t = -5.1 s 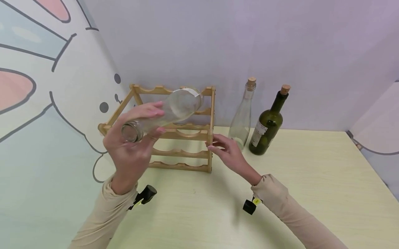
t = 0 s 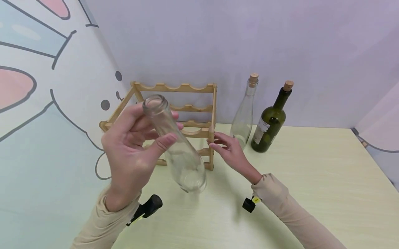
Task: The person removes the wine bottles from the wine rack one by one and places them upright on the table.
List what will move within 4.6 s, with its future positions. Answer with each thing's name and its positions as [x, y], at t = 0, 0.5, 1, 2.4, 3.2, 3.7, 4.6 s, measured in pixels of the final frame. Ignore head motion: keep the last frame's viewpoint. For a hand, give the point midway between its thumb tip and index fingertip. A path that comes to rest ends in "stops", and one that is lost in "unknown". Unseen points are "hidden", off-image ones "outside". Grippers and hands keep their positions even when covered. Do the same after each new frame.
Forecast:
clear glass bottle without cork: [180, 152] [185, 158] [190, 162] [194, 169] stops
left hand: [168, 120] [178, 128] [184, 134] [190, 147] [192, 148] [191, 151] [150, 136]
right hand: [209, 141] [209, 141] [208, 140] [209, 140] [209, 140] [209, 142] [217, 149]

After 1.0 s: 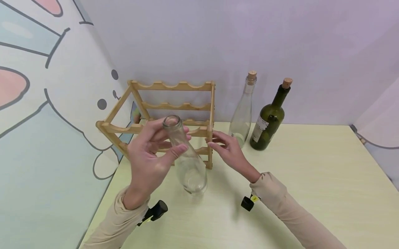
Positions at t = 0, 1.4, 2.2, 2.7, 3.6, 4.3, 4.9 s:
clear glass bottle without cork: [187, 163] [191, 168] stops
left hand: [181, 134] [188, 146] [190, 147] [189, 150] [147, 136] [107, 131] [103, 122]
right hand: [207, 139] [207, 139] [207, 139] [207, 141] [215, 148] [204, 156] [189, 158]

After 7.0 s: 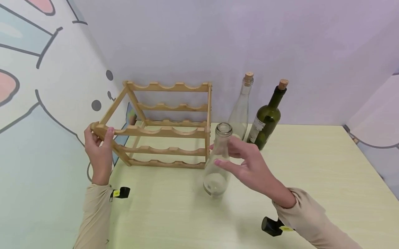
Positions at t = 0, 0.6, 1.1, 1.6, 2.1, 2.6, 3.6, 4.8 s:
clear glass bottle without cork: [218, 165] [230, 163] [242, 160] [251, 158] [262, 154] [268, 149] [280, 144] [294, 134]
right hand: [215, 158] [230, 154] [244, 150] [255, 148] [268, 145] [275, 141] [289, 132] [306, 120]

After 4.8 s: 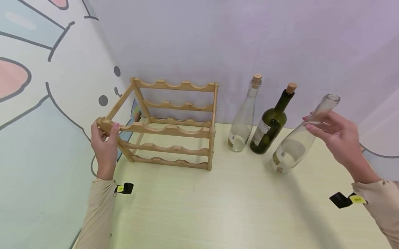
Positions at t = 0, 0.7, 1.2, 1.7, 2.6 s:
clear glass bottle without cork: [300, 138] [304, 132] [304, 127] stops
right hand: [313, 125] [317, 118] [316, 114] [316, 110] [317, 109]

